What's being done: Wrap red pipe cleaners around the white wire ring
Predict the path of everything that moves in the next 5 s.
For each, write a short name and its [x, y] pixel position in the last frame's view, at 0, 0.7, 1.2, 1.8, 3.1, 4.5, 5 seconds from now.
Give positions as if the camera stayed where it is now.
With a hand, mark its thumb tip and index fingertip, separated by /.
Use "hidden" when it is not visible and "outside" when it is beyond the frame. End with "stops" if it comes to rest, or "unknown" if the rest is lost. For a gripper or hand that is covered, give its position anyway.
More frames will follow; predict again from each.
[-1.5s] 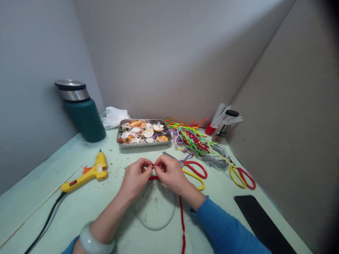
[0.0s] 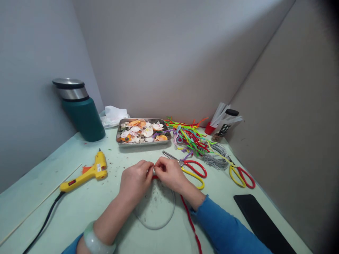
long red pipe cleaner: [187, 210] [187, 210] [188, 208] [203, 232] [182, 201] [176, 167] [170, 174]
left hand: [151, 168]/[154, 168] [149, 166]/[153, 169] [153, 162]/[153, 166] [153, 163]/[149, 167] [146, 158]/[141, 163] [147, 157]/[145, 161] [153, 160]/[151, 166]
right hand: [158, 168]/[156, 171] [158, 168]/[157, 170] [157, 167]/[156, 170] [156, 168]/[157, 171] [152, 171]/[151, 171] [180, 153]/[180, 151] [160, 131]/[158, 130]

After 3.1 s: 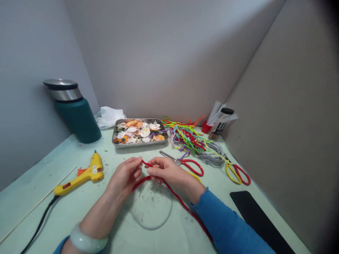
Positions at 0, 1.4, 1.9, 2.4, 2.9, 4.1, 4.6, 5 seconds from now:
white wire ring partly wrapped in red: [151, 202] [151, 202] [151, 202] [151, 202] [151, 202] [151, 202] [150, 204] [150, 191]
long red pipe cleaner: [179, 200] [173, 166] [167, 173] [168, 174] [168, 174] [154, 168] [157, 165] [156, 165]
left hand: [142, 158]/[137, 163] [144, 158]/[141, 161] [150, 160]/[147, 167] [149, 160]/[147, 166] [149, 160]/[148, 167] [154, 167]/[151, 171] [150, 177]/[150, 180] [150, 167]/[151, 170]
right hand: [148, 171]/[147, 171] [177, 152]/[177, 150] [157, 131]/[155, 130] [157, 126]/[158, 126] unknown

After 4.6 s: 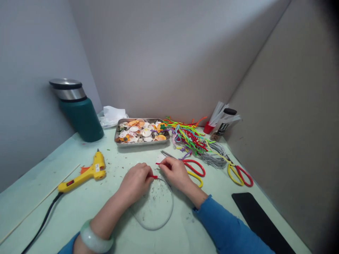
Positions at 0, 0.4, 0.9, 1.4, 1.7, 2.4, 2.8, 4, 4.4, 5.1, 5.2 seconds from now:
white wire ring partly wrapped in red: [151, 202] [152, 190] [150, 172] [145, 168] [140, 164] [153, 160] [154, 160] [155, 161] [153, 163] [157, 168] [159, 168]
long red pipe cleaner: [158, 164] [158, 165] [174, 183] [159, 160] [157, 159] [156, 161] [156, 162] [156, 161] [154, 165] [156, 166] [157, 167]
left hand: [151, 176]/[152, 179] [152, 166]/[152, 169] [151, 162]/[151, 161] [160, 168]/[161, 161] [161, 170]/[161, 164] [155, 165]/[158, 167] [157, 164]/[158, 160] [155, 162]/[157, 165] [152, 160]/[151, 169] [154, 164]/[155, 173] [155, 165]/[157, 173]
right hand: [162, 165]/[160, 168] [159, 163]/[160, 170] [163, 158]/[164, 161] [158, 161]/[160, 162] [159, 160]/[158, 164] [160, 163]/[159, 165] [159, 164]/[158, 167] [159, 163]/[159, 168] [157, 165]/[158, 169] stops

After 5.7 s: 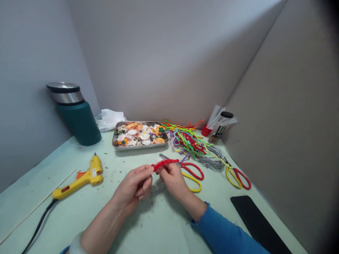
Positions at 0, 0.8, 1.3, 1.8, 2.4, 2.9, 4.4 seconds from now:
white wire ring partly wrapped in red: [157, 174] [161, 188] [154, 164] [154, 166] [156, 165] [155, 166] [155, 170]
long red pipe cleaner: [155, 168] [184, 164] [193, 163] [167, 170] [156, 167] stops
left hand: [153, 167]/[151, 177] [154, 176]/[150, 184] [151, 167]/[151, 171] [154, 173]/[156, 177] [155, 171]/[155, 173] [154, 170]/[153, 173] [152, 165]/[151, 169]
right hand: [158, 166]/[155, 172] [176, 160]/[178, 164] [199, 156]/[172, 180] [157, 171]/[158, 181] [160, 163]/[159, 176] [158, 167]/[158, 181] [157, 171]/[160, 185]

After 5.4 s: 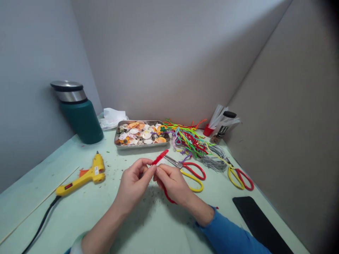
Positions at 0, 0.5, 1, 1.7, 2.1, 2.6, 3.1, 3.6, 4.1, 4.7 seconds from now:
white wire ring partly wrapped in red: [155, 167] [152, 169] [149, 170] [162, 187] [163, 195] [160, 195] [161, 192] [154, 183] [151, 182] [129, 171]
long red pipe cleaner: [171, 200] [168, 199] [179, 180] [159, 206] [171, 158] [165, 168] [179, 175] [177, 174] [181, 177] [182, 166]
left hand: [155, 166]/[154, 165] [146, 159]/[147, 160] [138, 155]/[139, 153] [153, 161]/[153, 169] [159, 170]/[162, 174] [157, 167]/[157, 175] [154, 166]/[154, 174] [149, 159]/[149, 166] [150, 160]/[148, 167] [141, 155]/[143, 161]
right hand: [156, 168]/[156, 181] [152, 182]/[154, 189] [201, 151]/[192, 156] [153, 184]/[157, 192] [172, 158]/[167, 153] [163, 169]/[162, 170] [177, 152]/[176, 156] [182, 152]/[180, 155] [185, 150]/[184, 151] [192, 146]/[187, 148]

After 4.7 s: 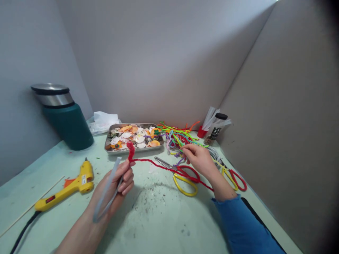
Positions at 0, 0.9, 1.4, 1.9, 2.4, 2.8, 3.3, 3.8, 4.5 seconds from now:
white wire ring partly wrapped in red: [118, 180] [129, 190] [143, 210] [150, 216] [151, 219] [152, 219] [142, 195] [129, 182] [127, 193]
long red pipe cleaner: [175, 171] [192, 181] [194, 218] [198, 229] [199, 231] [200, 232] [186, 207] [180, 158] [173, 147]
left hand: [132, 161]/[133, 167] [139, 166]/[137, 178] [155, 181]/[149, 194] [160, 188]/[153, 200] [160, 189]/[155, 201] [160, 190]/[155, 201] [149, 172]/[146, 183] [143, 169]/[143, 178] [150, 178]/[153, 184]
right hand: [185, 149]/[181, 152] [172, 164]/[172, 167] [172, 165]/[173, 168] [173, 164]/[173, 167] [174, 163]/[175, 167] [178, 159]/[177, 162] [163, 178]/[153, 172] [157, 167]/[152, 174] [150, 172]/[150, 181]

